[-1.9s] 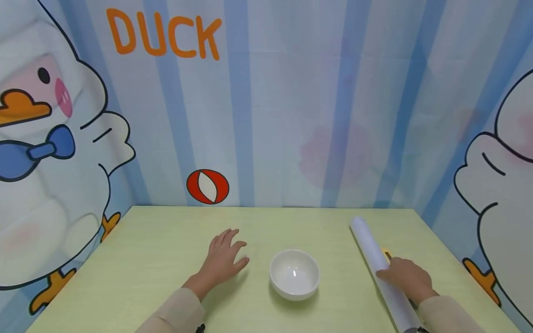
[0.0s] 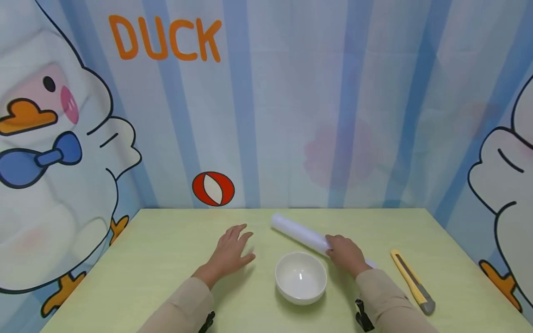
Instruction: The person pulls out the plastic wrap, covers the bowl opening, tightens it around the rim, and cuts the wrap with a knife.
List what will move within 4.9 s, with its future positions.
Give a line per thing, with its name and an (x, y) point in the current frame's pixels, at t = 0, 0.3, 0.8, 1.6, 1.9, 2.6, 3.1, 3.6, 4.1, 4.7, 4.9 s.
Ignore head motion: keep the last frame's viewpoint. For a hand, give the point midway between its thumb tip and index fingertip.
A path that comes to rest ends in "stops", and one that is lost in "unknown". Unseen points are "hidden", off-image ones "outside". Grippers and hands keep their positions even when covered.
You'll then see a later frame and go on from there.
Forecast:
roll of plastic wrap: (322, 244) (315, 243) (308, 246) (303, 246) (302, 246) stops
left hand: (256, 238) (264, 231) (266, 236) (259, 237) (260, 235) (264, 230) (267, 223) (266, 219) (263, 217) stops
right hand: (321, 240) (316, 238) (310, 237) (309, 238) (309, 238) (309, 238) (309, 240) (305, 238) (319, 238) (333, 236) (332, 235)

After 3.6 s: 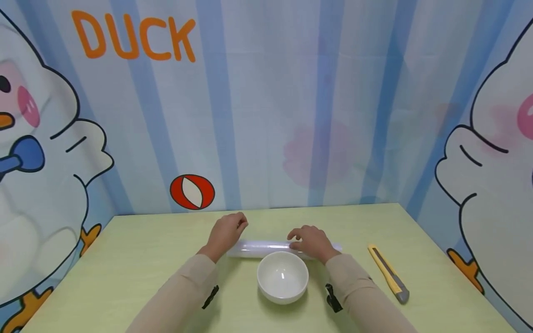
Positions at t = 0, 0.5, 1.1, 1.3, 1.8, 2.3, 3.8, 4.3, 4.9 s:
left hand: (248, 220) (245, 218) (243, 218) (243, 218) (242, 219) (241, 220) (236, 211) (234, 206) (235, 200)
right hand: (287, 237) (301, 236) (313, 234) (313, 232) (313, 227) (313, 225) (315, 212) (316, 207) (319, 203)

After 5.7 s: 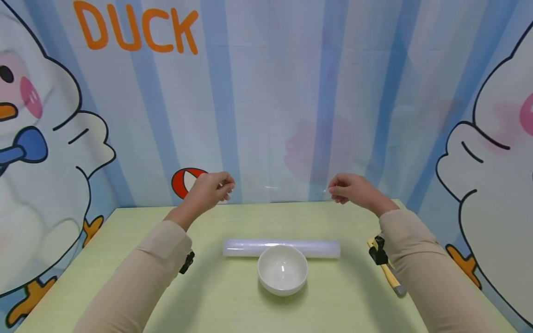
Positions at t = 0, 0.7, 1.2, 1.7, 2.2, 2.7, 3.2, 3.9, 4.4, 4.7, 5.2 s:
left hand: (237, 187) (235, 181) (232, 198) (228, 221) (224, 256) (227, 289) (233, 299) (236, 291) (241, 278) (241, 275) (250, 273)
right hand: (324, 189) (325, 183) (329, 200) (335, 223) (338, 256) (337, 288) (334, 297) (329, 290) (323, 279) (321, 279) (314, 274)

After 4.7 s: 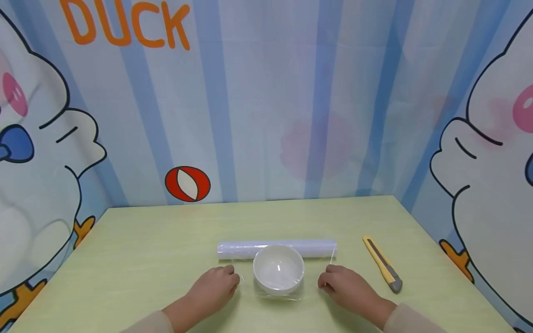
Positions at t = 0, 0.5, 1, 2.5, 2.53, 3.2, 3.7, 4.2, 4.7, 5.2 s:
left hand: (237, 275) (246, 272) (250, 263) (268, 266) (268, 267) (261, 271) (263, 268) (260, 255) (253, 257) (264, 266)
right hand: (317, 277) (310, 272) (305, 267) (293, 268) (293, 268) (294, 271) (295, 269) (297, 268) stops

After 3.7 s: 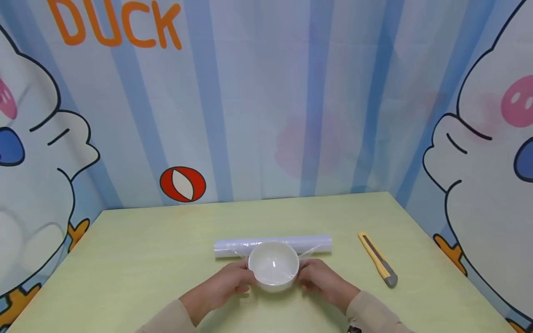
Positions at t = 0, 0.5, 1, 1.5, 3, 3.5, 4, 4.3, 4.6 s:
roll of plastic wrap: (273, 240) (273, 240) (273, 240) (273, 240) (273, 242) (281, 240) (290, 241) (291, 242) (290, 246)
white bowl: (273, 266) (273, 267) (274, 270) (274, 270) (274, 268) (272, 265) (265, 257) stops
left hand: (260, 266) (256, 253) (249, 255) (260, 265) (266, 262) (263, 259) (254, 248) (253, 246) (251, 244)
right hand: (291, 267) (293, 266) (294, 268) (295, 270) (305, 239) (311, 242) (314, 250) (312, 255) (310, 255)

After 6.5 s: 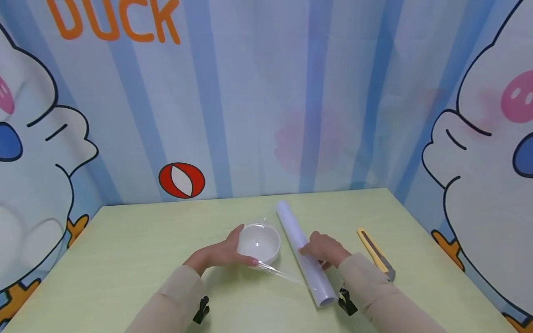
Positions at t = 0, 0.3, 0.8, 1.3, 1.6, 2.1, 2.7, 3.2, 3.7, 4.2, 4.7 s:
roll of plastic wrap: (301, 248) (303, 251) (299, 251) (298, 252) (303, 255) (311, 258) stops
right hand: (302, 244) (302, 247) (301, 235) (294, 237) (299, 237) (307, 240) (309, 243) (311, 242) (373, 246) (373, 252) (364, 246)

